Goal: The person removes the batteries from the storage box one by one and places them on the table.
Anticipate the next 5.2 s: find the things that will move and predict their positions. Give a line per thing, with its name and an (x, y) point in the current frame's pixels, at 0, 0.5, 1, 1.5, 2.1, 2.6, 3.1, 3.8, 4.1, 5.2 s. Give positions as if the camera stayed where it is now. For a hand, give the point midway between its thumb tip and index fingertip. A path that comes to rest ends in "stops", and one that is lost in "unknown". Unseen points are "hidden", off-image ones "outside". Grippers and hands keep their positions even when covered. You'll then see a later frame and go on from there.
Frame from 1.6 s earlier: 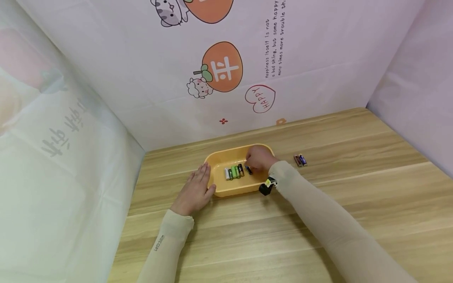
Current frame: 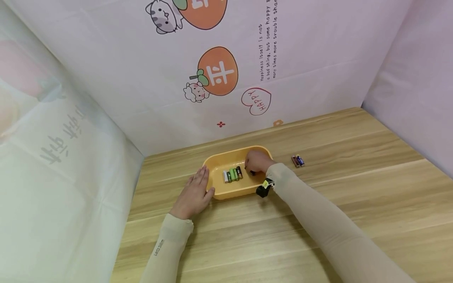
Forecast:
dark blue battery: (251, 171) (248, 168) (248, 167) (253, 161) (266, 155) (277, 154) (286, 153) (295, 152) (301, 154) (304, 158)
right hand: (253, 169) (248, 167) (249, 165) (255, 157) (268, 151) (279, 149) (289, 148) (298, 146) (304, 149) (306, 155)

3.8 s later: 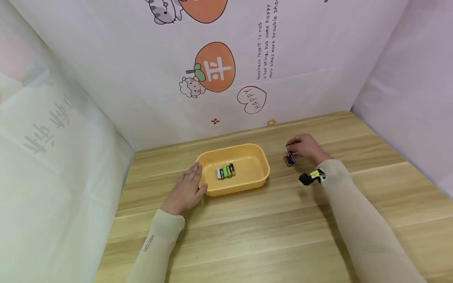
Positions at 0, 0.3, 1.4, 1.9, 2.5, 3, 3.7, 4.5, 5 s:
dark blue battery: (289, 151) (294, 153) (297, 158) stops
right hand: (291, 146) (297, 149) (298, 154) (299, 156) (300, 156) (301, 155) (302, 153) (291, 145) (278, 143)

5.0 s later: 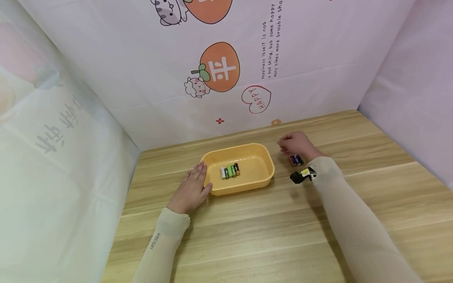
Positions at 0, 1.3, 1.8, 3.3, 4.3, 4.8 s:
right hand: (283, 142) (256, 147) (249, 152) (240, 163) (245, 168) (247, 166)

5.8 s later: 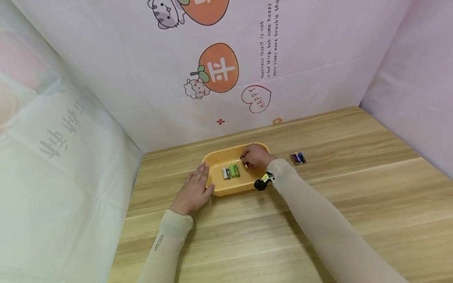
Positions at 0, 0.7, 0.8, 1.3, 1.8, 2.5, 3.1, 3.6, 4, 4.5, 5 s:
black and gold battery: (244, 163) (246, 158) (247, 157) (259, 153) (273, 151) (291, 151) (300, 152) (303, 154) stops
right hand: (246, 160) (248, 154) (249, 154) (261, 149) (275, 145) (293, 145) (303, 146) (306, 148) (307, 150) stops

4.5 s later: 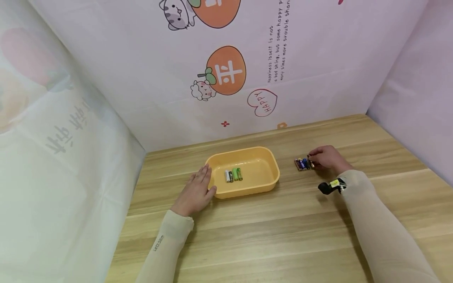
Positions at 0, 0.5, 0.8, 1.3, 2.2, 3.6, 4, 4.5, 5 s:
right hand: (313, 156) (312, 158) (313, 159) (313, 156) (292, 146) (253, 154) (249, 157) (244, 162) (242, 165)

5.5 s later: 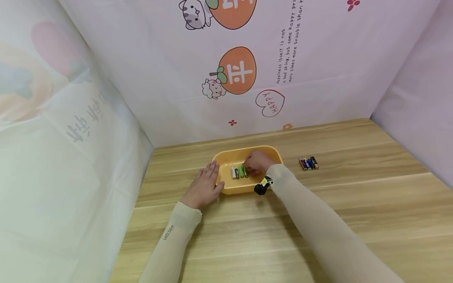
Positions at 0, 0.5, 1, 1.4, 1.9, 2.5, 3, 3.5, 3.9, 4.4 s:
green battery with dark end: (246, 171) (245, 172) (246, 172) (250, 172) (252, 171) (249, 165) (250, 165) (253, 162) (257, 161) (263, 156)
right hand: (249, 167) (248, 170) (252, 172) (255, 169) (256, 165) (251, 165) (253, 163) (256, 160) (260, 159) (266, 155)

